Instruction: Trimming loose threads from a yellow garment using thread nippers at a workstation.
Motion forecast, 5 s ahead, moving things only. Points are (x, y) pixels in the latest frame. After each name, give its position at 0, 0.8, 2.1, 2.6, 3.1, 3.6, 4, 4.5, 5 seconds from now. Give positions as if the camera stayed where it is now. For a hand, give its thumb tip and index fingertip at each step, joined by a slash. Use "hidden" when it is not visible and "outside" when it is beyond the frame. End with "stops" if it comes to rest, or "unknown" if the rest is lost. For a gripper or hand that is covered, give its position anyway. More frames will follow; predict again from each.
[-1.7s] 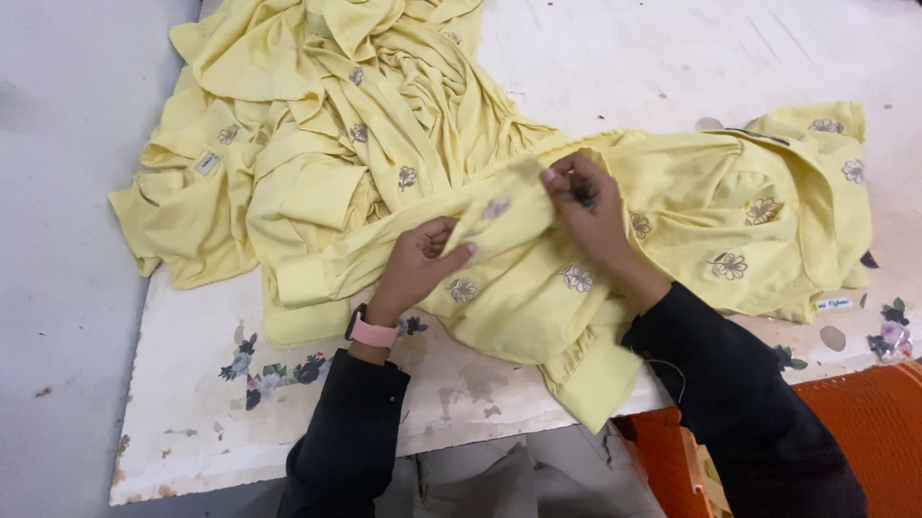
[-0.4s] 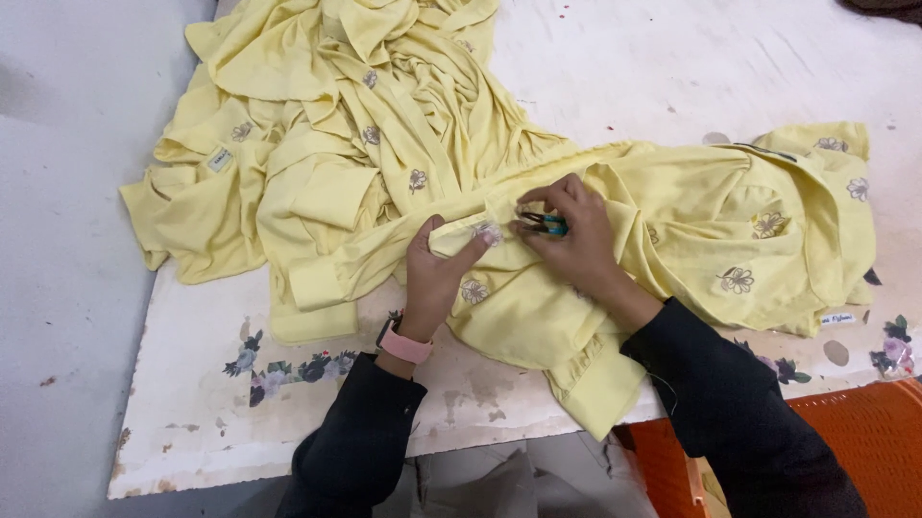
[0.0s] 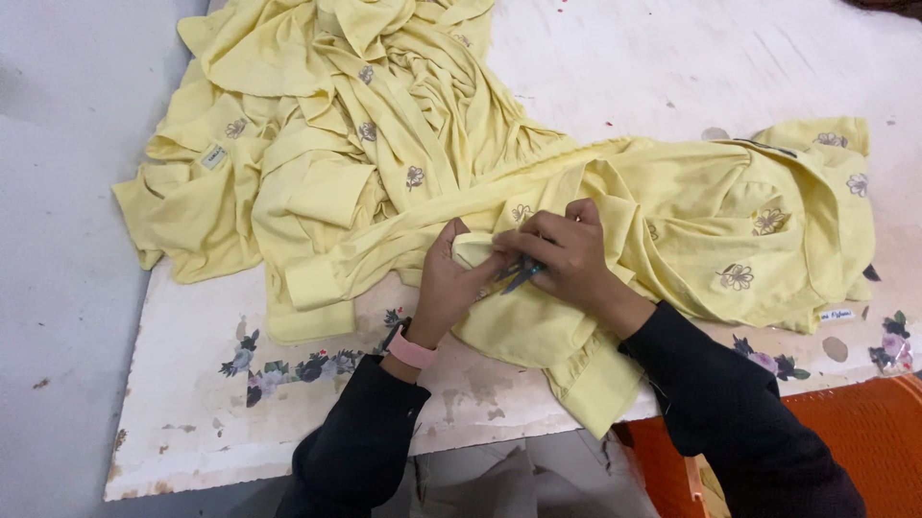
teal-handled thread nippers: (524, 270) (506, 222) (527, 230) (521, 220) (511, 223) (509, 224) (504, 228) (516, 226) (574, 190)
left hand: (512, 251)/(477, 246) (512, 241)/(468, 227) (496, 250)/(464, 247) (505, 244)/(462, 233) (507, 249)/(466, 241) (506, 247)/(467, 242) (512, 248)/(473, 243) (507, 252)/(473, 249) (494, 235)/(456, 229)
right hand: (512, 245)/(501, 241) (512, 218)/(510, 211) (528, 221)/(522, 216) (512, 225)/(514, 200) (511, 222)/(513, 211) (515, 222)/(516, 216) (510, 225)/(510, 219) (508, 233)/(511, 216) (567, 193)/(570, 184)

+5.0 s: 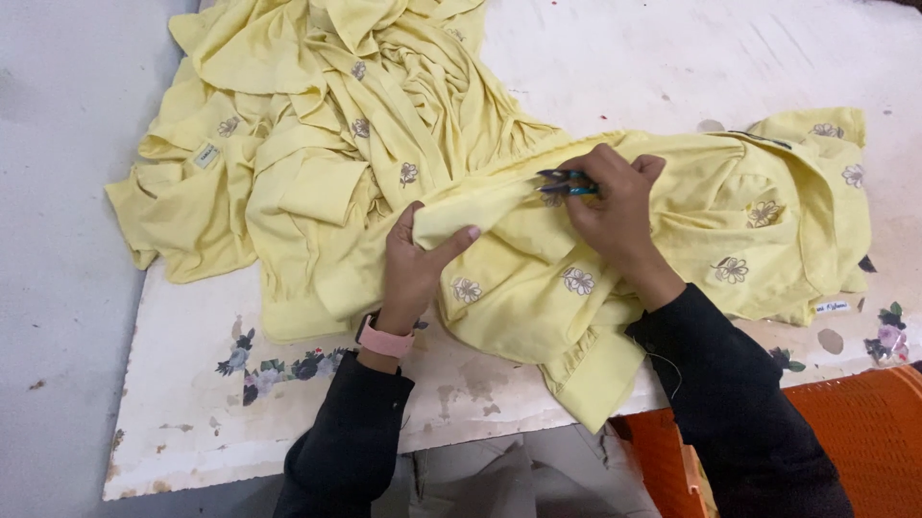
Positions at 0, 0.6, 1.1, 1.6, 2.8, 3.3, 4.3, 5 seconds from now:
teal-handled thread nippers: (566, 183) (518, 206) (510, 214) (501, 218) (532, 193) (502, 217) (489, 227) (481, 234)
left hand: (485, 228)/(447, 224) (482, 233)/(435, 213) (494, 239)/(447, 215) (493, 240)/(444, 217) (490, 233)/(450, 235) (496, 238)/(458, 239) (501, 235)/(466, 242) (508, 241)/(473, 246)
right hand: (560, 186)/(563, 176) (512, 212)/(511, 187) (509, 215)/(505, 202) (507, 214)/(505, 203) (522, 207)/(526, 171) (510, 214)/(507, 203) (501, 223)/(495, 216) (506, 233)/(493, 226)

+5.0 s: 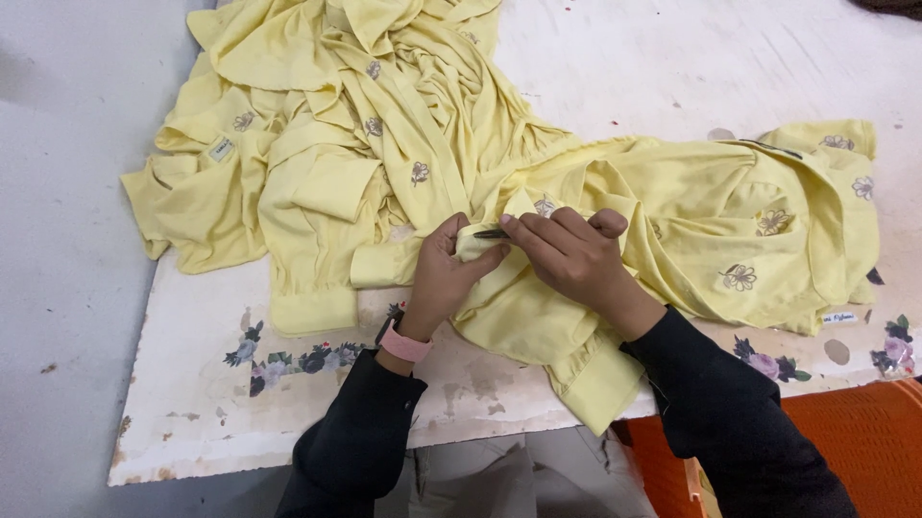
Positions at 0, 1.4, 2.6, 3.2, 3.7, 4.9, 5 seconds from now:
yellow embroidered shirt: (655, 252) (626, 250) (660, 248) stops
teal-handled thread nippers: (494, 233) (648, 169) (527, 213) (539, 209) (522, 226) (533, 216) (516, 238)
left hand: (520, 240)/(486, 244) (491, 237)/(486, 248) (499, 241)/(495, 202) (489, 228)/(476, 189) (484, 226)/(462, 183) (493, 248)/(492, 195) (489, 249)/(491, 196)
right hand: (519, 232)/(506, 225) (595, 159)/(598, 148) (532, 218)/(530, 202) (514, 233)/(525, 190) (510, 236)/(517, 218) (520, 226)/(523, 200) (528, 228)/(519, 214)

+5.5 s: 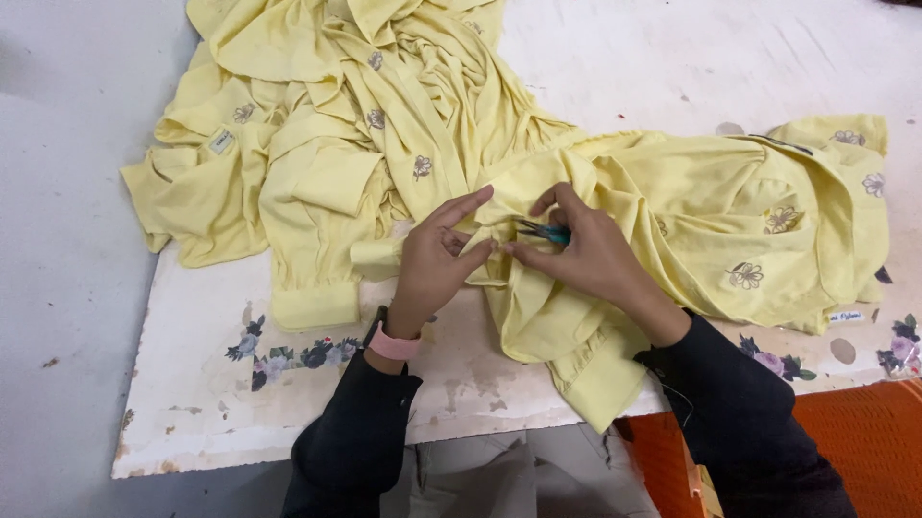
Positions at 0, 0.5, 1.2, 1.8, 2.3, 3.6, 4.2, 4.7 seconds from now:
yellow embroidered shirt: (661, 250) (662, 252) (659, 253) (659, 250) (660, 250) (659, 252) (670, 248) (683, 247)
teal-handled thread nippers: (542, 230) (506, 225) (499, 231) (555, 227) (534, 237) (560, 231) (613, 202) (638, 182)
left hand: (491, 247)/(488, 191) (497, 250)/(487, 193) (503, 257)/(493, 202) (509, 251)/(497, 185) (491, 235)/(475, 174) (518, 265)/(509, 225) (543, 280)/(539, 261) (527, 257)/(505, 259)
right hand: (514, 251)/(538, 221) (525, 220)/(517, 218) (526, 231)/(512, 224) (511, 230)/(512, 220) (507, 247)/(525, 240) (514, 244)/(521, 209) (578, 182)/(595, 185) (595, 161)/(624, 149)

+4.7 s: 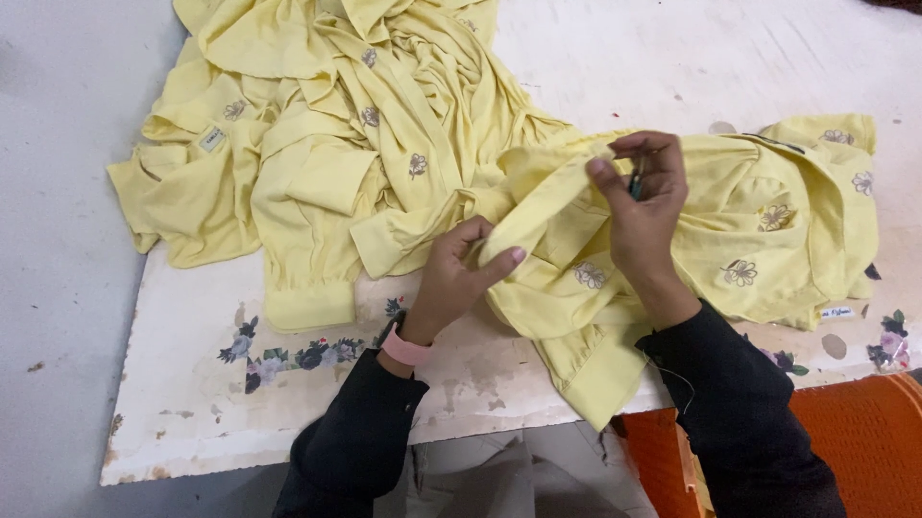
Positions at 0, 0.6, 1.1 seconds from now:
yellow embroidered shirt: (680, 245) (663, 248) (612, 253)
teal-handled thread nippers: (635, 180) (591, 233) (614, 199)
left hand: (525, 255)/(503, 257) (500, 239)/(509, 222) (469, 237)/(461, 250)
right hand: (592, 159)/(621, 147) (543, 223)/(582, 222) (575, 191)/(568, 182)

